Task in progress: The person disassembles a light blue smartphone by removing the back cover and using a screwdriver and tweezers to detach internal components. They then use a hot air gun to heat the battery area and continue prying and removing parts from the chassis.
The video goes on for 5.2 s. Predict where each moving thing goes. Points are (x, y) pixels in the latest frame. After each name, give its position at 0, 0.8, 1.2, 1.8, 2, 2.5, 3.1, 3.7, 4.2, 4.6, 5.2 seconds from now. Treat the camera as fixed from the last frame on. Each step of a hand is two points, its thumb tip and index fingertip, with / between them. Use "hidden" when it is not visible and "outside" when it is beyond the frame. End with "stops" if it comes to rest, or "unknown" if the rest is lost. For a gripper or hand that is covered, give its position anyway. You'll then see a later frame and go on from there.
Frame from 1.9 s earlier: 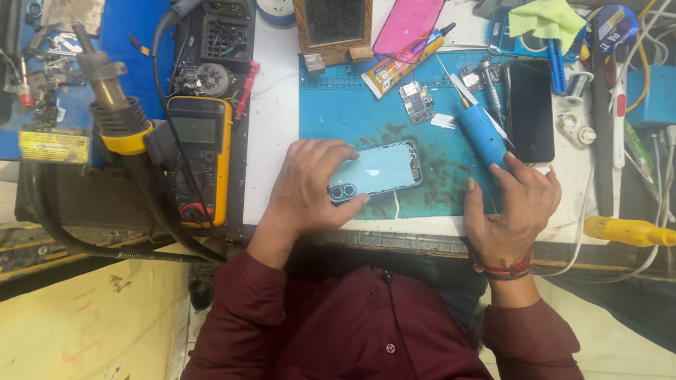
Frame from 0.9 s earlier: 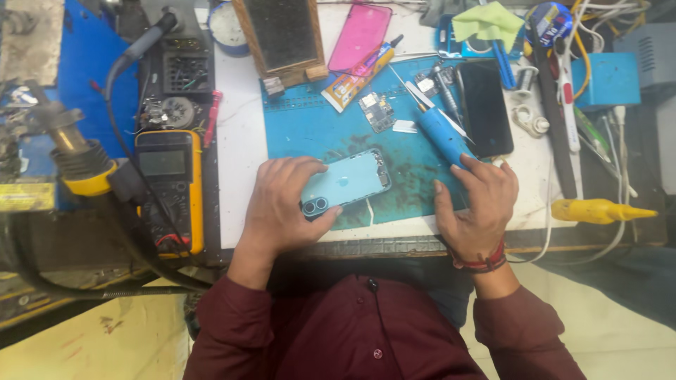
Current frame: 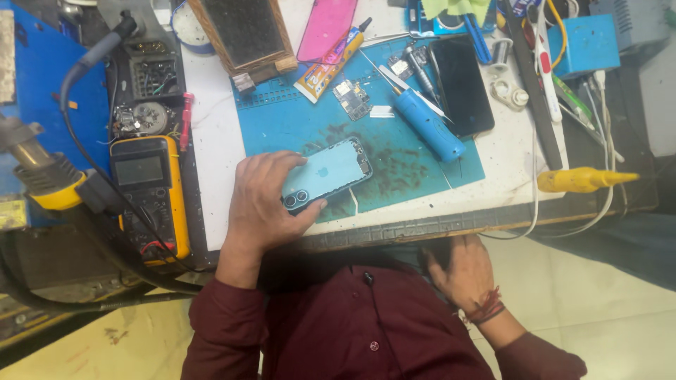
light blue smartphone: (325, 175) (332, 178) (350, 185) (343, 180) (345, 181) (345, 181) (347, 181) (347, 181) (343, 175) stops
light blue phone back cover: (324, 173) (330, 176) (349, 184) (342, 178) (344, 179) (344, 180) (346, 180) (347, 179) (341, 174) stops
left hand: (318, 201)/(301, 163) (323, 205)/(308, 162) (340, 214)/(326, 169) (335, 200)/(316, 158) (337, 206)/(321, 161) (339, 208)/(321, 161) (342, 212)/(326, 162) (338, 211)/(326, 161) (333, 208)/(322, 155) stops
right hand: (427, 253)/(446, 226) (442, 305)/(449, 296) (431, 284)/(436, 277) (432, 277)/(451, 258) (435, 276)/(454, 253) (435, 237)/(455, 211) (407, 131)/(429, 97) outside outside outside outside

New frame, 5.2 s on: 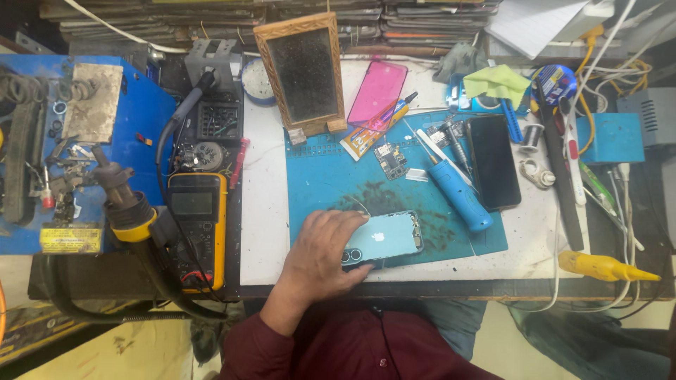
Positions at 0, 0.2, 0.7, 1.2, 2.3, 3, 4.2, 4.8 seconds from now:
light blue smartphone: (380, 239) (382, 242) (382, 252) (385, 255) (374, 242) (371, 247) (367, 242) (363, 244)
light blue phone back cover: (379, 237) (381, 240) (381, 250) (384, 252) (373, 241) (372, 233) (369, 220) (366, 216)
purple precision screwdriver: hidden hidden outside (483, 258) (438, 265) (418, 275) (417, 242) (390, 229)
left hand: (368, 266)/(365, 218) (368, 269)/(363, 221) (368, 278)/(364, 230) (370, 282)/(368, 234) (399, 294)/(393, 284) (354, 249)/(342, 220) (349, 223)/(340, 208) (345, 214)/(337, 205)
right hand: (653, 47)/(656, 48) outside outside (487, 250)/(500, 232) (458, 265)/(482, 239) (424, 278)/(453, 272) (418, 241)/(450, 235) (391, 229)/(414, 222)

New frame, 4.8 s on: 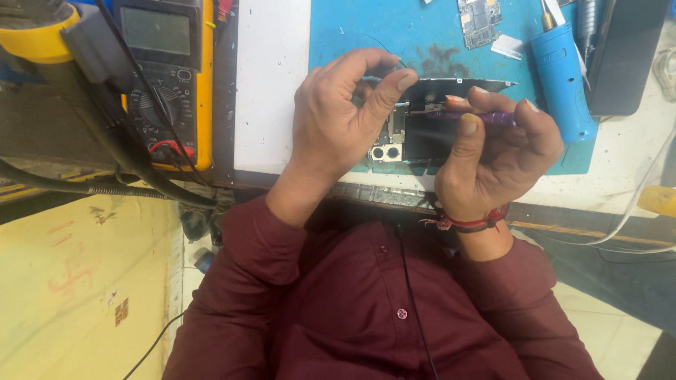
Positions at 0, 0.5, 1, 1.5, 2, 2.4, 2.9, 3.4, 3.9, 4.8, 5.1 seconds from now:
light blue phone back cover: (444, 89) (442, 88) (443, 88) (439, 94) (436, 96) (438, 97) (429, 100) (438, 102) (445, 101) (451, 95) (451, 92)
purple precision screwdriver: (470, 117) (457, 117) hidden hidden hidden hidden hidden (456, 111) (500, 123) (525, 120) (498, 115)
left hand: (414, 78)/(395, 66) (414, 77)/(393, 67) (416, 80)/(396, 64) (391, 104)/(402, 100) (395, 103)/(409, 105) (392, 105)/(411, 104) (388, 112)/(410, 111) (388, 116)/(413, 112) (396, 123)/(417, 109) (419, 116)/(419, 104) (418, 111)/(418, 99)
right hand: (469, 119)/(521, 109) (448, 122)/(490, 109) (433, 105)/(438, 94) (433, 110)/(444, 101) (434, 118)/(454, 103) (437, 113)/(447, 107) (439, 112)/(449, 100) (474, 111)/(492, 91) (538, 134)/(577, 112) (554, 132)/(605, 112) (520, 128)/(567, 110)

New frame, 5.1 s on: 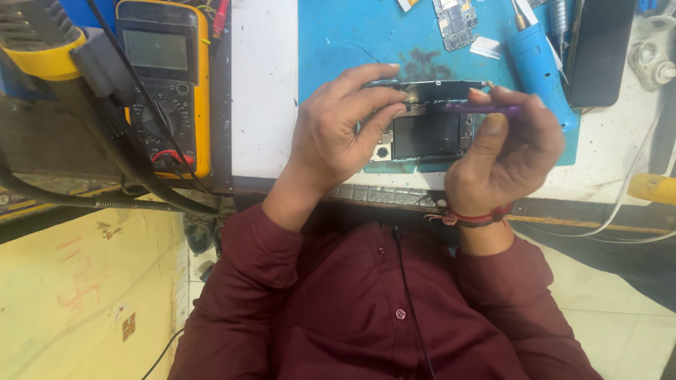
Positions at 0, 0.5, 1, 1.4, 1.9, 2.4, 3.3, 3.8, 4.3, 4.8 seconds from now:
purple precision screwdriver: (475, 109) (466, 110) (465, 106) (451, 104) (434, 101) (437, 100) (428, 95) (501, 110) (477, 116) (457, 112)
left hand: (400, 109)/(399, 98) (398, 105)/(396, 91) (398, 104)/(396, 92) (398, 104)/(396, 91) (398, 104)/(395, 92) (400, 105)/(385, 105) (403, 113)/(390, 107) (404, 120)/(404, 105) stops
right hand: (497, 120)/(538, 100) (481, 122)/(517, 104) (479, 116)/(514, 97) (433, 100)/(462, 93) (451, 92)/(463, 78) (447, 96)/(465, 78) (438, 98)/(462, 79) (522, 113)/(572, 98) (483, 121)/(521, 110) (470, 114)/(507, 102)

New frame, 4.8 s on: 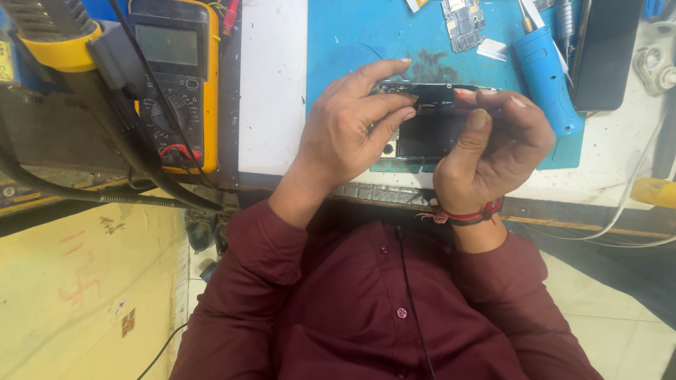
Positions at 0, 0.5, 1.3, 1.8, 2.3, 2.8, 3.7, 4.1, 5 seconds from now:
purple precision screwdriver: (465, 112) (474, 111) (482, 113) (497, 116) (491, 128) (496, 129) (531, 153) (503, 161) (518, 120)
left hand: (409, 114)/(409, 102) (409, 115)/(409, 102) (412, 123)/(416, 106) (412, 137)/(403, 128) (332, 30)/(330, 20) (318, 27)/(326, 1) (402, 92)/(390, 50) (401, 92)/(388, 49) (426, 166)/(400, 116)
right hand: (478, 114)/(515, 103) (486, 112)/(523, 103) (507, 111)/(546, 104) (523, 116)/(565, 107) (515, 127)/(552, 121) (519, 130)/(561, 122) (531, 158)/(551, 128) (476, 153)/(487, 132) (488, 105)/(499, 98)

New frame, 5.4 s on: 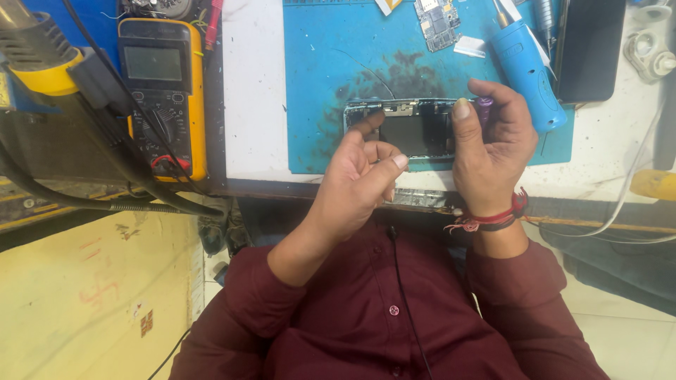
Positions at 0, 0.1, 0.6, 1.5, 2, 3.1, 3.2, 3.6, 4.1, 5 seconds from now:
light blue smartphone: (407, 132) (406, 132) (407, 133) (406, 135) (403, 135) (402, 137) (403, 138) (398, 140) (394, 142) (412, 134)
light blue phone back cover: (410, 99) (409, 99) (411, 101) (409, 106) (409, 104) (408, 109) stops
purple precision screwdriver: (483, 110) (483, 109) (479, 107) (476, 107) (455, 137) (448, 139) (446, 144) (478, 179) outside (420, 195)
small metal connector bracket: (398, 109) (398, 109) (402, 111) (419, 117) (420, 118) (411, 133) (412, 132) (373, 87) (327, 33) (327, 33)
left hand: (399, 159)/(381, 117) (398, 158)/(383, 119) (391, 155)/(384, 122) (365, 118)/(336, 74) (360, 114)/(333, 67) (359, 120)/(343, 80) (359, 124)/(343, 80) (372, 150)/(355, 102) (365, 147)/(350, 104) (376, 137)/(372, 121)
right hand: (459, 104)/(471, 92) (459, 105)/(472, 91) (461, 103)/(467, 93) (459, 110)/(469, 93) (429, 130)/(442, 124) (426, 143)/(437, 135) (427, 147)/(438, 138) (429, 159)/(442, 163) (327, 19)/(331, 2) (400, 170)/(405, 155)

